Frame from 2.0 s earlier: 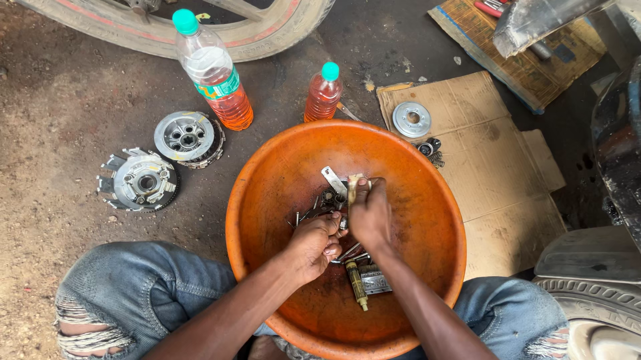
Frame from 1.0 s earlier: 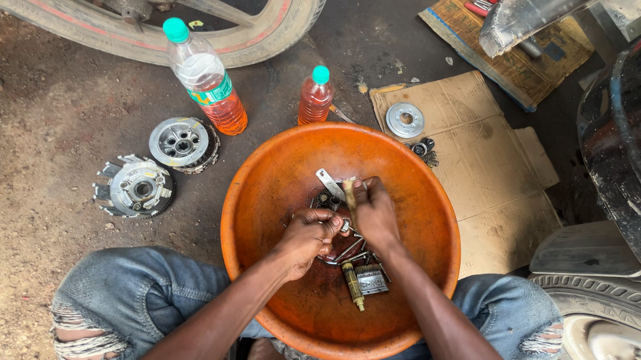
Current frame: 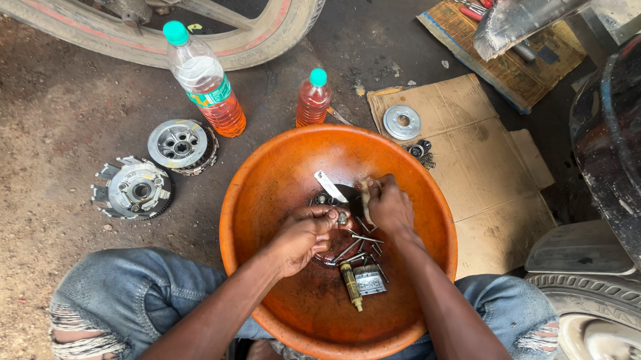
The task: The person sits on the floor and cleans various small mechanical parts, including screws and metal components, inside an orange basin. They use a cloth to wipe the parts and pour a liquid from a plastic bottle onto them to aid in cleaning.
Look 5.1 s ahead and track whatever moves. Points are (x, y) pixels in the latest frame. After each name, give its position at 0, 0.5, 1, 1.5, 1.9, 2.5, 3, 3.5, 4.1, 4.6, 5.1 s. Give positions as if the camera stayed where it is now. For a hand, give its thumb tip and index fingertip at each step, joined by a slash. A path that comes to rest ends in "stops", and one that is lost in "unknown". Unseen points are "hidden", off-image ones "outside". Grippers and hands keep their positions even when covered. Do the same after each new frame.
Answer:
stained beige cloth: (366, 198) (356, 198) (336, 206) (342, 211) (338, 210) (334, 214) (354, 205) (339, 211) (344, 207) (369, 186) (364, 193)
left hand: (335, 212)/(346, 217) (325, 206)/(338, 217) (330, 219)/(336, 216) (327, 216)/(333, 213) (330, 217)/(329, 212) (325, 218)/(332, 212) (324, 208)/(332, 213) (329, 219)/(332, 210) (327, 214)/(333, 218) (339, 218)/(327, 228) (336, 209)/(343, 205)
right hand: (372, 184)/(377, 190) (360, 202)/(364, 191) (337, 206)/(332, 199) (345, 211)/(336, 203) (354, 215)/(336, 203) (350, 217)/(332, 208) (371, 204)/(358, 194) (354, 211)/(341, 203) (353, 208)/(341, 197) (377, 192)/(381, 181) (368, 196)/(375, 190)

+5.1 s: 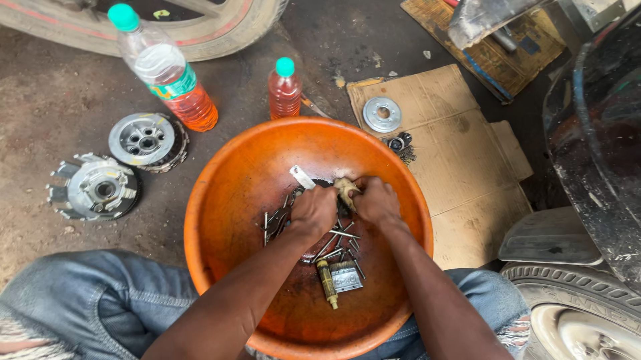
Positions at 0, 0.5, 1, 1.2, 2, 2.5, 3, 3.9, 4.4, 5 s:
stained beige cloth: (347, 190) (350, 188) (340, 192) (329, 189) (338, 188) (335, 183) (329, 178) (335, 183) (328, 188) (326, 194)
small metal nuts and spacers: hidden hidden (301, 208) (299, 211) (293, 211) (298, 208) (304, 205) (315, 200) hidden hidden
left hand: (318, 207)/(326, 203) (326, 216)/(326, 206) (310, 194)/(319, 202) (311, 199)/(313, 204) (304, 195)/(312, 201) (302, 191)/(313, 195) (315, 200)/(318, 206) (312, 195)/(320, 200) (314, 201)/(318, 203) (312, 201)/(316, 203)
right hand: (350, 194)/(358, 187) (355, 195)/(361, 185) (333, 192)/(336, 184) (319, 195)/(322, 185) (328, 193)/(328, 184) (341, 176)/(329, 179) (329, 178)/(335, 182) (335, 182)/(331, 186) (329, 184)/(329, 190) (328, 190)/(333, 192)

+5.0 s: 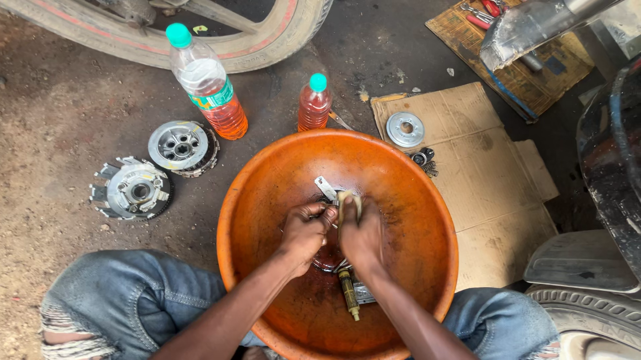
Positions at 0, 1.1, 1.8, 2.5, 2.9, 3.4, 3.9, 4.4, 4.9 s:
stained beige cloth: (349, 204) (353, 200) (342, 199) (354, 203) (352, 208) (339, 212) (339, 212) (364, 246) (359, 270)
small metal nuts and spacers: hidden hidden hidden (327, 208) (320, 213) (318, 218) (316, 216) (302, 232) (288, 209)
left hand: (335, 210)/(338, 213) (336, 219)/(340, 216) (327, 207)/(328, 207) (323, 201)/(324, 204) (338, 223)/(341, 206) (344, 229)/(344, 219) (340, 225)/(338, 217) (326, 213)/(333, 202) (290, 187)/(292, 198)
right hand: (351, 200)/(355, 203) (354, 195)/(353, 199) (344, 204)/(354, 203) (356, 204)/(359, 196) (362, 202)/(353, 206) (348, 207)/(346, 206) (346, 205)/(346, 206) (372, 239)/(360, 233) (338, 198)/(346, 204)

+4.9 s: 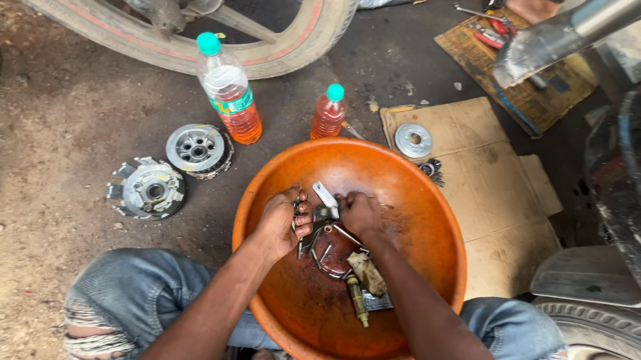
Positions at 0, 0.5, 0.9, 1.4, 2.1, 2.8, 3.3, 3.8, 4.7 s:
small metal nuts and spacers: (296, 210) (318, 225) (303, 206) (298, 207) (293, 204) (291, 202) (290, 202) (317, 212) (319, 213)
flat metal lever with a hole: (324, 195) (324, 195) (324, 195) (324, 195) (325, 201) (315, 220) stops
left hand: (298, 188)/(301, 199) (326, 192)/(333, 199) (309, 189)/(317, 192) (295, 177)/(316, 188) (290, 173)/(295, 189) (288, 172)/(290, 188) (287, 174)/(289, 186) (324, 186)/(326, 193) (325, 195)/(330, 193)
right hand: (342, 200)/(350, 206) (333, 213)/(314, 203) (344, 220)/(335, 211) (339, 217)/(341, 205) (331, 229)/(343, 228) (368, 195)/(373, 193) (314, 213)/(320, 220) (331, 202)/(306, 194) (340, 201)/(319, 186)

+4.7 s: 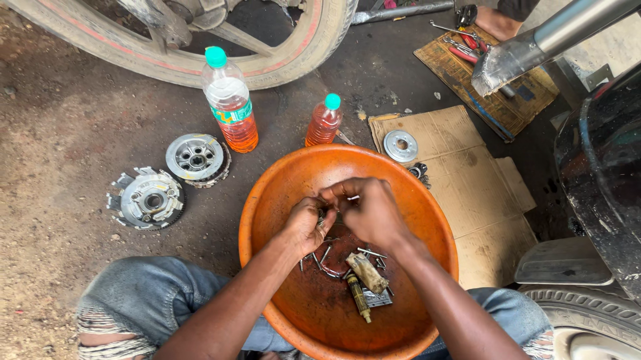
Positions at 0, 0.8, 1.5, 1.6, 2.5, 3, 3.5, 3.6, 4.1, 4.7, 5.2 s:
small unlabelled bottle of orange liquid: (324, 123) (324, 123) (338, 130) (357, 137) (397, 197) (403, 201) (406, 201) (410, 199) (411, 201) stops
small metal nuts and spacers: (320, 217) (307, 206) (311, 216) (318, 219) (337, 233) (339, 237) (338, 243) (337, 238) (331, 232) (336, 235) (345, 237)
left hand: (325, 200)/(331, 198) (303, 185)/(309, 193) (313, 200)/(313, 200) (321, 203)/(328, 203) (338, 216)/(340, 215) (335, 220)/(344, 219) (332, 226)/(340, 225) (333, 224)/(342, 222) (329, 224)/(334, 214) (334, 220)/(341, 217) (349, 217)/(357, 216)
right hand: (346, 204)/(326, 190) (355, 146)/(342, 159) (350, 123)/(344, 123) (367, 143)/(362, 133) (394, 209)/(387, 180) (396, 215)/(395, 184) (400, 216)/(393, 185) (403, 216)/(401, 181) (403, 221)/(403, 183) (401, 211)/(401, 180) (404, 217)/(401, 184)

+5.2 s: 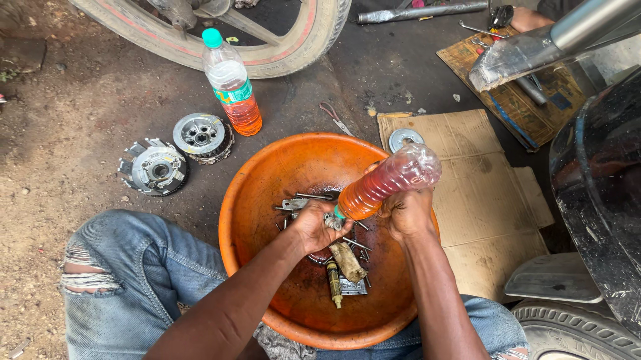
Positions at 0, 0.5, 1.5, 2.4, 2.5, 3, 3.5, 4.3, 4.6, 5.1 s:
small unlabelled bottle of orange liquid: (388, 182) (394, 182) (397, 182) (398, 180) (398, 181) (396, 180) (399, 179) (401, 179) (406, 179) (399, 179)
right hand: (383, 201)/(383, 167) (389, 203)/(391, 166) (392, 196)/(396, 169) (392, 195)/(395, 165) (393, 198)/(395, 165) (395, 190)/(396, 165) (395, 195)/(395, 164) (397, 196)/(398, 163) (401, 194)/(404, 159) (398, 193)/(404, 159)

